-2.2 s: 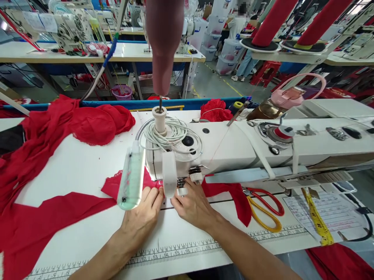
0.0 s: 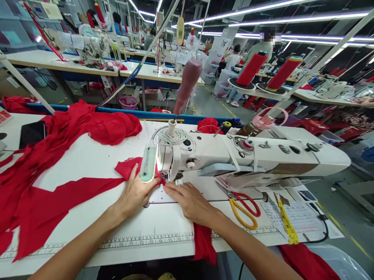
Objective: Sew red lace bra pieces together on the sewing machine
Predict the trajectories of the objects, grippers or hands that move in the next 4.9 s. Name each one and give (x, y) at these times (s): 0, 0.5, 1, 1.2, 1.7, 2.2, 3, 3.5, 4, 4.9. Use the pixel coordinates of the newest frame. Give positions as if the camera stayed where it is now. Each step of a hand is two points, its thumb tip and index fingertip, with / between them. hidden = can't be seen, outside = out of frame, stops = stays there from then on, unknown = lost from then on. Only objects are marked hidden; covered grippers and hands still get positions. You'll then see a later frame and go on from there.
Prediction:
red bra band with lace cup: (161, 183) (160, 186) (162, 188) (161, 187) (162, 190) (165, 200) (164, 201) (164, 203) (164, 204) (156, 212)
left hand: (148, 183)/(161, 181) (147, 190)/(162, 186) (150, 187)/(163, 185) (148, 192)/(163, 184) unknown
right hand: (182, 198)/(164, 187) (175, 203)/(161, 197) (176, 200)/(163, 195) (177, 202)/(163, 195) (176, 199)/(162, 191) (174, 204)/(161, 198) (176, 202)/(163, 194) (176, 205)/(163, 201) (176, 206)/(162, 201) (176, 204)/(158, 194)

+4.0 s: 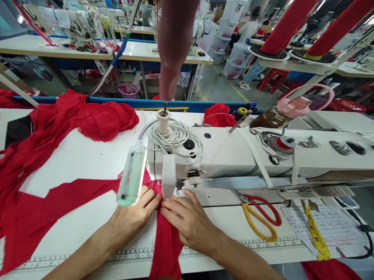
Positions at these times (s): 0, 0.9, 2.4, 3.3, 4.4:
red bra band with lace cup: (162, 214) (153, 224) (153, 189) (127, 188) (126, 162)
left hand: (148, 199)/(159, 195) (152, 194)/(160, 186) (152, 197)/(160, 194) (148, 194)/(161, 190) (154, 190)/(161, 189)
right hand: (177, 216)/(160, 210) (177, 212)/(156, 200) (179, 214)/(159, 209) (177, 211)/(156, 197) (175, 207)/(159, 195)

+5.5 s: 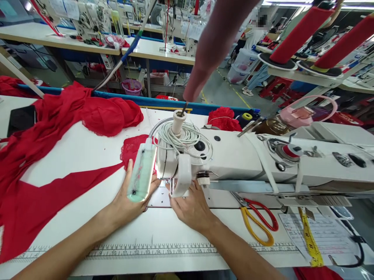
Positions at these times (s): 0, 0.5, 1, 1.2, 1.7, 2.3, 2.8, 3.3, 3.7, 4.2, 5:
red bra band with lace cup: (131, 152) (132, 148) (132, 149) (131, 150) (108, 224) (132, 221) (133, 233) (136, 232) (139, 230) (141, 225) (137, 219)
left hand: (146, 190)/(163, 180) (147, 185)/(162, 179) (150, 183)/(159, 181) (145, 178)/(154, 179) (76, 228)/(92, 215) (128, 167)/(141, 169) (159, 194)/(159, 177) unknown
right hand: (174, 192)/(171, 190) (186, 187)/(178, 183) (184, 186)/(178, 185) (177, 190)/(173, 192) (100, 218)/(65, 215) (152, 213)/(155, 194) (155, 226)/(156, 218) (157, 218)/(156, 204) (159, 218)/(157, 204) (161, 215)/(160, 201) (166, 210)/(161, 205)

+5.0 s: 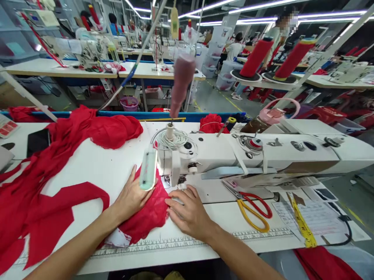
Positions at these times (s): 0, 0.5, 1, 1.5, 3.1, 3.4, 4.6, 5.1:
red bra band with lace cup: (146, 216) (126, 222) (119, 224) (121, 222) (87, 262) outside (184, 210) (183, 211)
left hand: (152, 189)/(159, 185) (100, 189)/(110, 182) (106, 217)/(111, 203) (108, 234)/(106, 235) (65, 261)/(75, 252) (48, 278)/(64, 248) (183, 226)/(173, 232) (181, 228)/(174, 219)
right hand: (170, 206)/(166, 202) (142, 188)/(133, 185) (133, 182)/(128, 185) (126, 178)/(124, 182) (81, 262)/(89, 254) outside (196, 237)/(186, 230) (189, 219)/(183, 219)

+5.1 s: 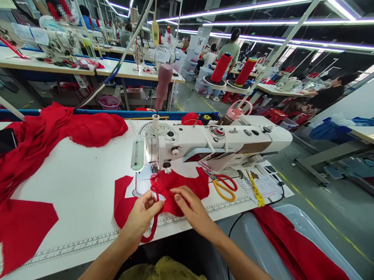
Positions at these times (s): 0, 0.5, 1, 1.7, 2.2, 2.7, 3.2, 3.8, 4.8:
red bra band with lace cup: (169, 191) (158, 190) (158, 190) (172, 187) (175, 182) (174, 180) (178, 174) (183, 174) (185, 179)
left hand: (169, 202)/(163, 199) (160, 203)/(151, 192) (160, 201)/(156, 194) (121, 210)/(132, 202) (131, 208)/(130, 188) (124, 195)/(123, 187) (148, 190)/(147, 176) (156, 190)/(155, 176) (147, 188)/(150, 181)
right hand: (175, 196)/(170, 198) (164, 191)/(168, 201) (164, 192)/(168, 200) (163, 199)/(154, 198) (158, 204)/(152, 194) (159, 197)/(153, 194) (161, 188)/(164, 193) (166, 184)/(169, 190) (165, 184)/(164, 186)

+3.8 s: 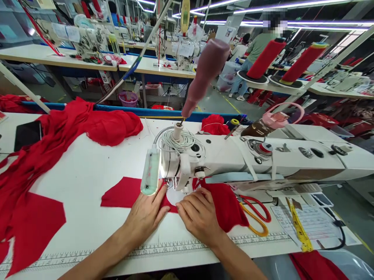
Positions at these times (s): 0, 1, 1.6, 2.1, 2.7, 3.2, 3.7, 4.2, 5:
red bra band with lace cup: (205, 198) (208, 207) (209, 204) (206, 209) (196, 201) (195, 200) (170, 207) (203, 221) (208, 209)
red bra cup piece: (109, 128) (109, 128) (109, 128) (109, 128) (109, 128) (101, 128) (90, 188) (103, 243) (123, 240)
left hand: (167, 205)/(167, 186) (158, 203)/(161, 194) (157, 205)/(161, 195) (155, 205)/(160, 195) (121, 148)/(119, 144) (89, 151)/(88, 147) (84, 154)/(82, 150) (68, 242)/(102, 224) (145, 197)/(148, 200)
right hand: (180, 201)/(182, 210) (179, 201)/(177, 203) (168, 176)/(168, 177) unknown

